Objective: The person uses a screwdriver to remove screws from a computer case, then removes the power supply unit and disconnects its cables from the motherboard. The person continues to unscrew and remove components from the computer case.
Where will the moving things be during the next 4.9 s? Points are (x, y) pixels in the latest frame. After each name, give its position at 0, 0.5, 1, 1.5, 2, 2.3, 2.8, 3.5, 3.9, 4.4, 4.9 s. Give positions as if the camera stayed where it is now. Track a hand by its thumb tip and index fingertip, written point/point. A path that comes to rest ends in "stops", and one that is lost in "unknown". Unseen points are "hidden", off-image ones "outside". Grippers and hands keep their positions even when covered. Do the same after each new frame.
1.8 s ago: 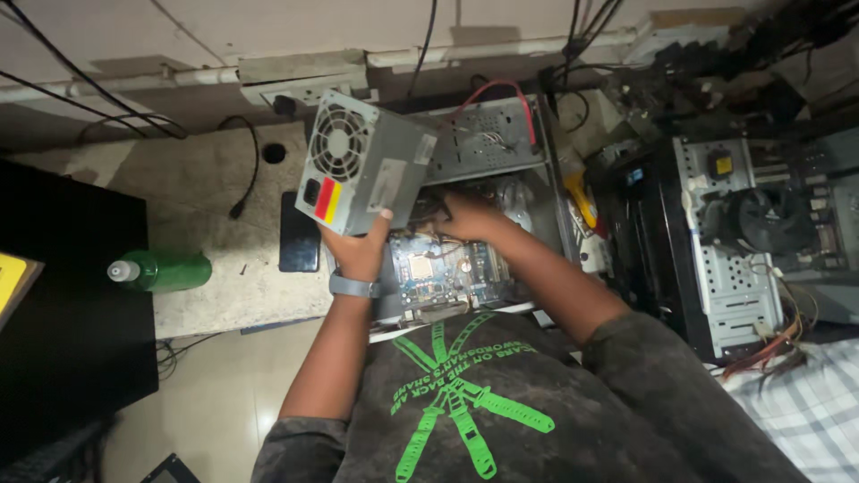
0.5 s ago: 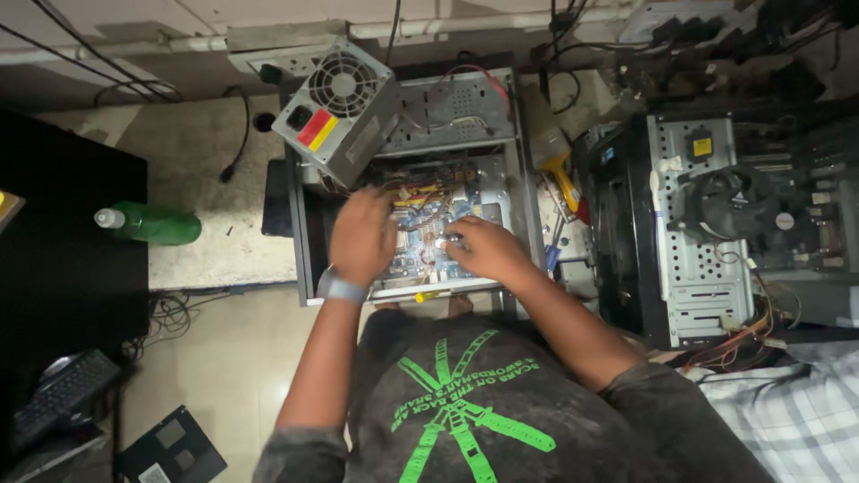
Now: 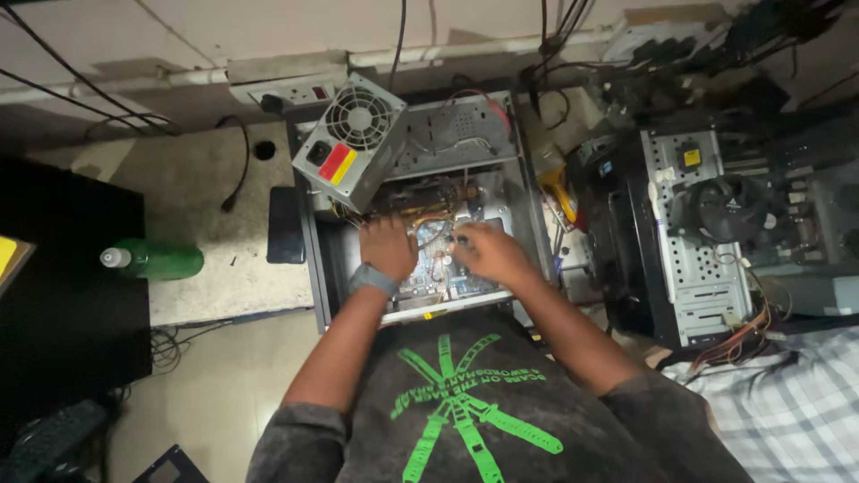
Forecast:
left hand: (414, 237)/(393, 214) (406, 204)/(400, 197) (389, 185)/(387, 187) (393, 198)/(393, 186) (392, 190)/(385, 180) (396, 194)/(397, 184) (394, 202)/(391, 192) (396, 194)/(397, 184) (397, 192)/(402, 183) (398, 200)/(400, 200) (400, 201)/(398, 199)
right hand: (452, 249)/(456, 234) (412, 188)/(417, 172) (419, 179)/(414, 171) (421, 192)/(415, 173) (420, 200)/(414, 177) (419, 192)/(412, 178) (411, 191)/(411, 177) (413, 184)/(409, 168) (419, 183)/(411, 168) (423, 189)/(415, 171) (423, 188)/(410, 163)

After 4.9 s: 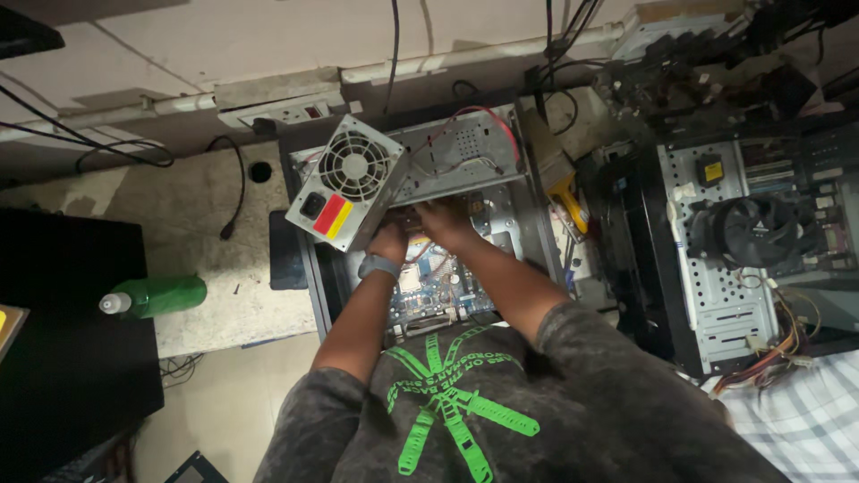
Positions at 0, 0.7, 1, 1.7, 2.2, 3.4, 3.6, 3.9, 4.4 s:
left hand: (403, 229)/(400, 226) (401, 219)/(403, 208) (403, 219)/(401, 208) (407, 208)/(400, 192) (411, 186)/(410, 176) (412, 182)/(408, 168) (414, 187)/(407, 175) (416, 197)/(407, 186) (420, 277)/(407, 253)
right hand: (426, 219)/(411, 195) (428, 217)/(421, 204) (427, 218)/(420, 204) (427, 210)/(421, 202) (423, 186)/(423, 179) (426, 196)/(418, 170) (427, 193)/(418, 170) (419, 186)/(415, 178) (440, 236)/(433, 216)

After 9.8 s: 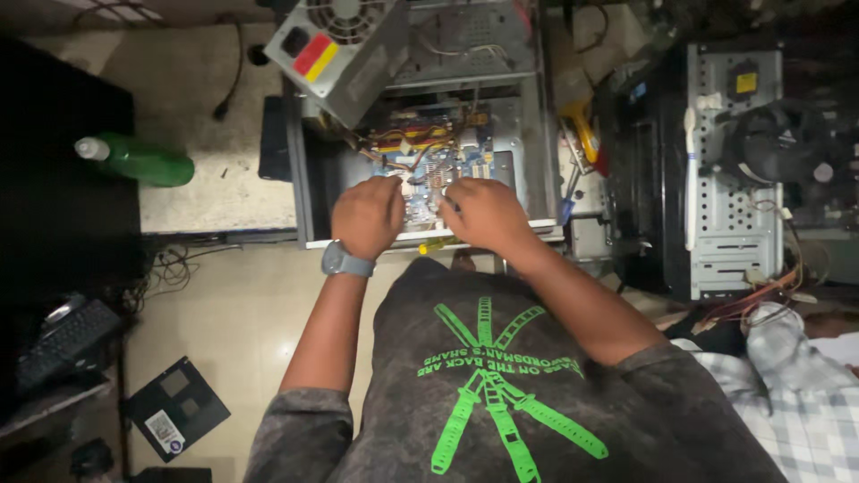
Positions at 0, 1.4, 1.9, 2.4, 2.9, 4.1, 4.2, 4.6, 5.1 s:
left hand: (397, 194)/(398, 182) (414, 195)/(415, 173) (424, 194)/(393, 147) (409, 174)/(399, 160) (409, 173)/(402, 165) stops
right hand: (439, 206)/(453, 202) (459, 186)/(468, 181) (457, 180)/(464, 166) (458, 185)/(466, 172) stops

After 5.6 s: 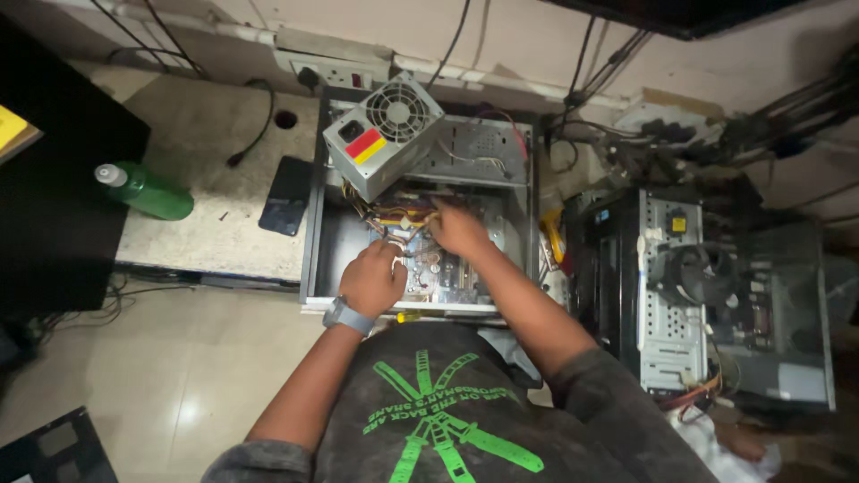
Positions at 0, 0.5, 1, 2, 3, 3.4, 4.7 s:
left hand: (398, 264)/(398, 254) (401, 264)/(403, 256) (401, 260)/(404, 248) (403, 266)/(404, 254) (401, 265)/(401, 254) (400, 266)/(400, 255) (402, 201)/(396, 195)
right hand: (432, 223)/(437, 202) (413, 203)/(419, 201) (412, 206)/(422, 203) (408, 204)/(424, 206) (413, 209)/(421, 204) (409, 209)/(416, 200) (411, 216)/(419, 192)

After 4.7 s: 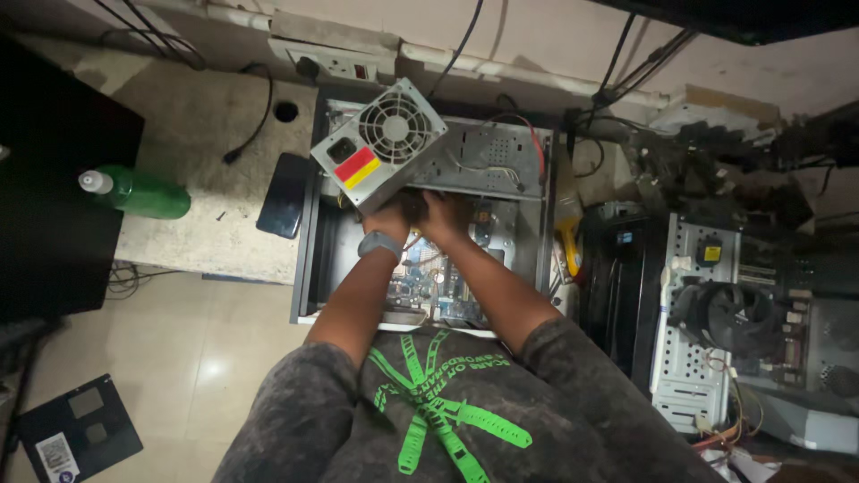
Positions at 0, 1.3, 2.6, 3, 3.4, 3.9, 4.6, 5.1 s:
left hand: (404, 197)/(400, 188) (400, 198)/(396, 193) (408, 206)/(412, 198) (408, 208)/(408, 197) (410, 204)/(414, 193) (421, 208)/(424, 198) (420, 195)/(422, 188) (406, 202)/(405, 195)
right hand: (413, 214)/(422, 190) (421, 212)/(424, 184) (435, 200)/(440, 191) (436, 199)/(442, 195) (433, 197)/(439, 189) (434, 196)/(441, 187) (436, 187)/(448, 180) (432, 203)/(426, 188)

